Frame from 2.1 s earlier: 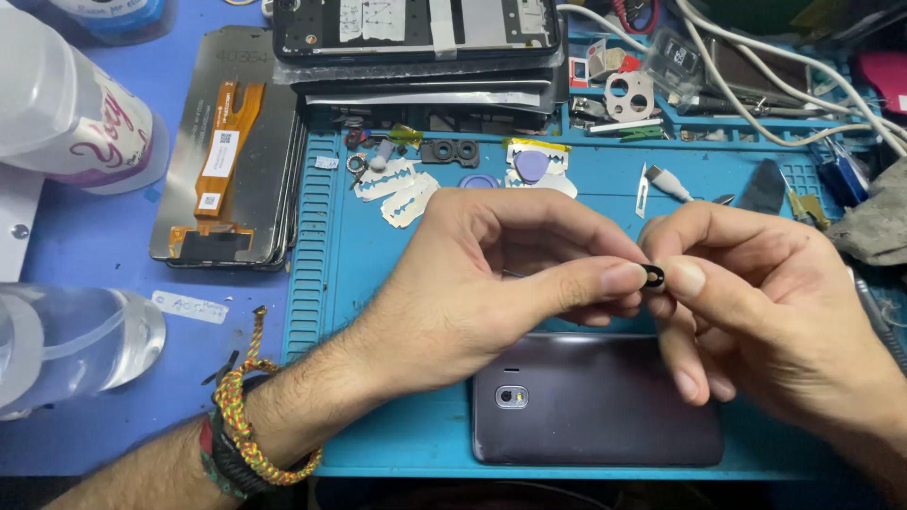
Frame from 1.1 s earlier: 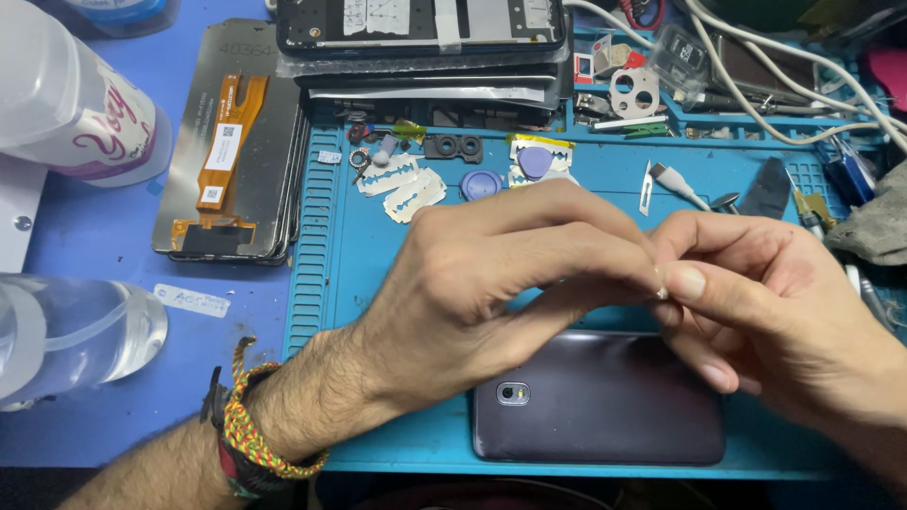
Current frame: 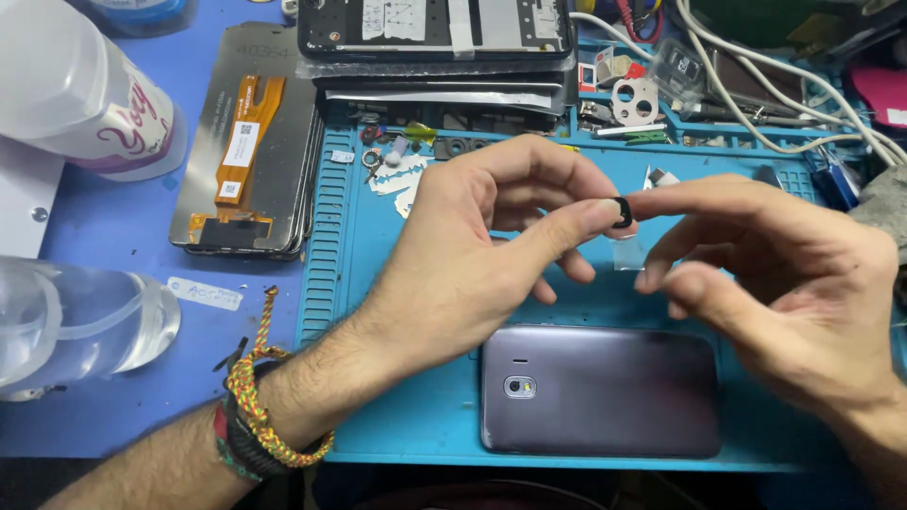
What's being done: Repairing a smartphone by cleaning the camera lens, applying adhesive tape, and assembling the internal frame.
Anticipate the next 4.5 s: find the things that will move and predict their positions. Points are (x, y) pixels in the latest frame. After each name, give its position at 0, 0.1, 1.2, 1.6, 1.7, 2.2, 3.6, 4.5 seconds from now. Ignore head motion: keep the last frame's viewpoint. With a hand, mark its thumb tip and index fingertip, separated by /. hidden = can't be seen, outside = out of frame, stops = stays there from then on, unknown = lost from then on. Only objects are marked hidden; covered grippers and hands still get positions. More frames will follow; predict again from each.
small black camera lens cover: (622, 213) (621, 215) (584, 185) (593, 190) (591, 184) (596, 194) (650, 235) (625, 248)
clear plastic wrapper: (628, 254) (628, 255) (765, 171) (825, 135) (838, 127) hidden hidden hidden
left hand: (617, 211)/(608, 206) (617, 218)/(608, 211) (578, 185)/(576, 166) (582, 187)/(582, 178) (584, 187)/(581, 178) (580, 189)/(579, 185) (627, 227)/(636, 249) (607, 226)/(604, 245)
right hand: (665, 281)/(657, 190) (643, 286)/(648, 205) (756, 172)/(796, 115) (855, 113)/(850, 90) (861, 116)/(854, 85) (841, 99)/(825, 127) (681, 256)/(685, 231) (651, 249)/(646, 262)

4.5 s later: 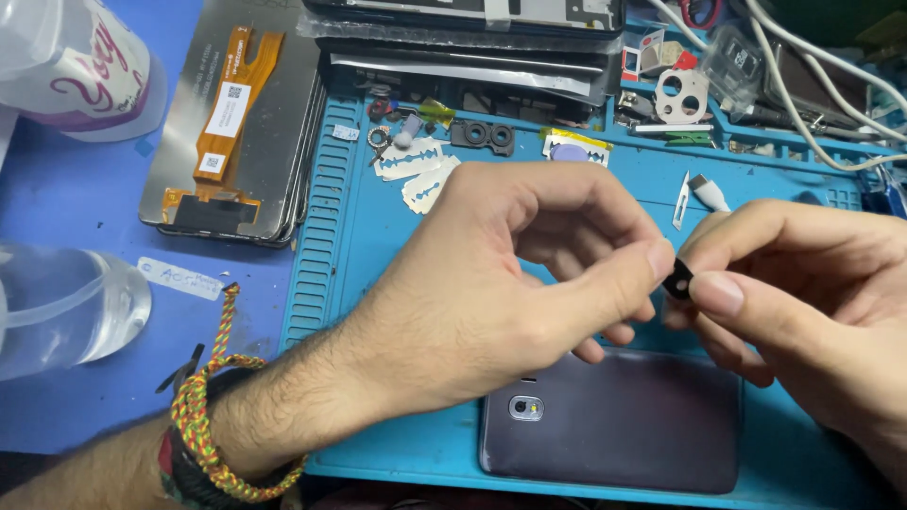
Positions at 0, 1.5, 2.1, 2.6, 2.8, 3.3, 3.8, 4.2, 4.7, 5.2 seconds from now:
small black camera lens cover: (677, 279) (675, 238) (686, 242) (680, 237) (688, 228) (690, 247) (692, 272) (717, 289) (716, 296) (705, 260)
left hand: (672, 260)/(662, 280) (656, 218)/(649, 242) (650, 188)/(641, 224) (605, 121)/(644, 163) (602, 159)/(605, 52) (691, 266)/(709, 259) (645, 224)/(674, 227) (629, 216)/(655, 218) (624, 213)/(651, 219) (655, 215)/(686, 232)
right hand: (702, 279)/(690, 290) (744, 240)/(680, 224) (709, 264)/(698, 248) (706, 260)/(693, 242) (715, 250)/(692, 246) (740, 270)/(696, 314) (737, 287)/(712, 274) (763, 305)/(730, 297) (764, 316)/(737, 298) (750, 276)/(724, 270)

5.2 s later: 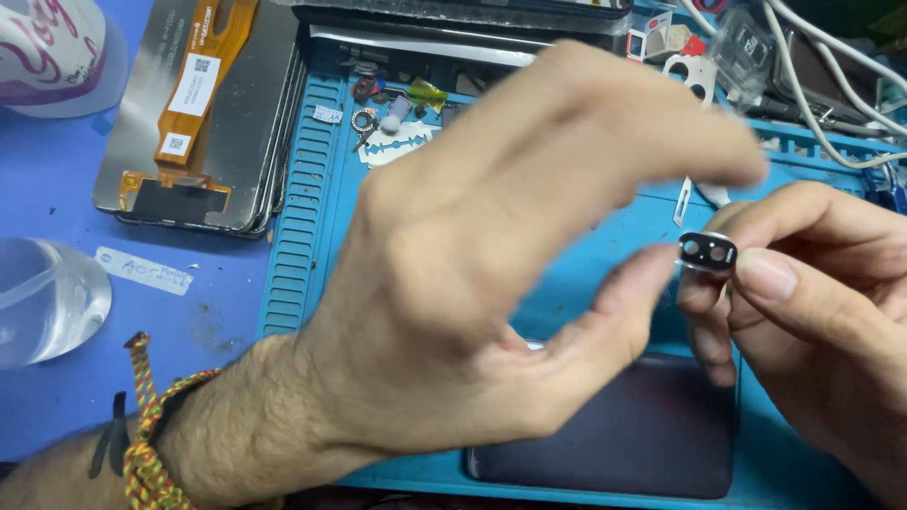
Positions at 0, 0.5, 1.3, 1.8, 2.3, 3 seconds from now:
small black camera lens cover: (706, 252) (705, 268) (687, 219) (691, 251) (718, 250) (648, 270)
left hand: (659, 202)/(693, 220) (646, 181)/(705, 225) (683, 254)/(661, 250) (683, 273)/(669, 276) (635, 189)/(665, 129) (674, 233)/(651, 252)
right hand: (753, 270)/(725, 263) (756, 287)/(722, 282) (720, 268)/(712, 231) (723, 273)/(706, 251) (736, 244)/(727, 291) (680, 290)/(647, 280)

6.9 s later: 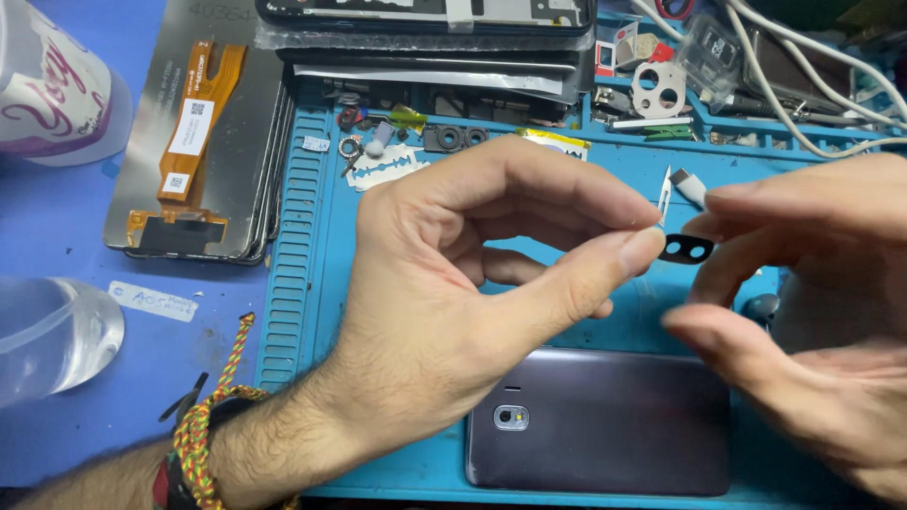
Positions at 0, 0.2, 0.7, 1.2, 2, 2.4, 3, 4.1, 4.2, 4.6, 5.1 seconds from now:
small black camera lens cover: (686, 249) (678, 253) (682, 245) (690, 267) (665, 268) (657, 272) (643, 254) (657, 272) (656, 273) (647, 271) (646, 281)
left hand: (650, 247)/(643, 219) (649, 252)/(638, 225) (635, 231)/(641, 203) (661, 280)/(671, 266) (626, 253)/(629, 260) (629, 252)/(627, 265) (639, 271)/(638, 225) (643, 291)/(660, 253) (639, 293)/(656, 254) (631, 290)/(645, 258) (638, 290)/(642, 263)
right hand: (716, 324)/(723, 195) (710, 262)/(702, 240) (698, 248)/(707, 253) (702, 278)/(700, 265) (687, 266)/(667, 275) (680, 271)/(663, 282) (668, 247)/(662, 266) (653, 277)/(642, 241) (659, 272)/(648, 245) (678, 261)/(677, 240) (703, 268)/(700, 254)

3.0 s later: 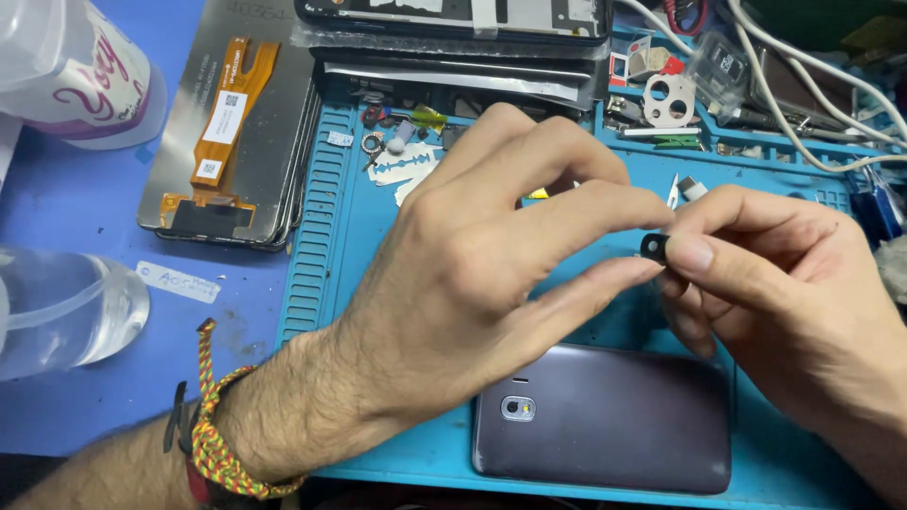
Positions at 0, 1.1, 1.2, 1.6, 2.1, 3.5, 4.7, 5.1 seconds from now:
small black camera lens cover: (658, 248) (670, 265) (670, 266) (661, 264) (663, 268) (664, 276) (662, 262) (659, 260)
left hand: (657, 258)/(658, 214) (659, 278)/(678, 240) (655, 280)/(674, 241) (648, 278)/(663, 245) (654, 278)/(661, 250) (658, 283)/(659, 256) (649, 277)/(662, 245) (643, 273)/(658, 241)
right hand: (680, 244)/(673, 263) (664, 273)/(654, 239) (671, 268)/(660, 243) (689, 258)/(688, 238) (714, 263)/(711, 251) (723, 264)/(719, 249) (689, 265)/(676, 247) (687, 255)/(673, 253)

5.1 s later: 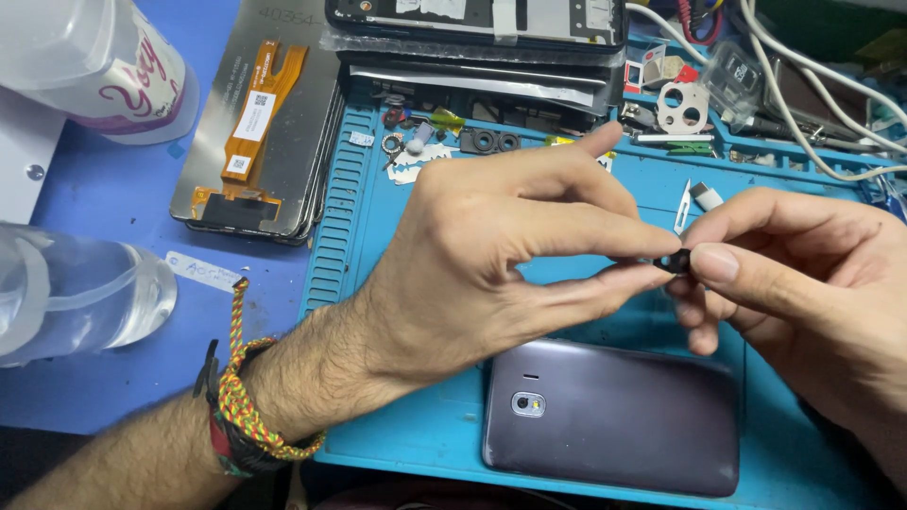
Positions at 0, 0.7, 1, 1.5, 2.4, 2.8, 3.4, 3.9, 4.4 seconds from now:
small black camera lens cover: (673, 261) (674, 282) (674, 292) (674, 293) (657, 264) (658, 257) stops
small clear backing film: hidden hidden hidden (696, 284) (692, 263) (690, 253) hidden hidden hidden
left hand: (658, 271)/(673, 239) (663, 285)/(696, 252) (668, 304)/(693, 266) (672, 289)/(674, 274) (664, 272)/(664, 241) (657, 273)/(671, 233) stops
right hand: (700, 258)/(686, 256) (699, 268)/(677, 276) (699, 269)/(684, 275) (725, 262)/(711, 282) (763, 186)/(728, 161) (714, 244)/(719, 216) (737, 193)/(738, 171) (703, 210)/(744, 229) (739, 192)/(704, 195)

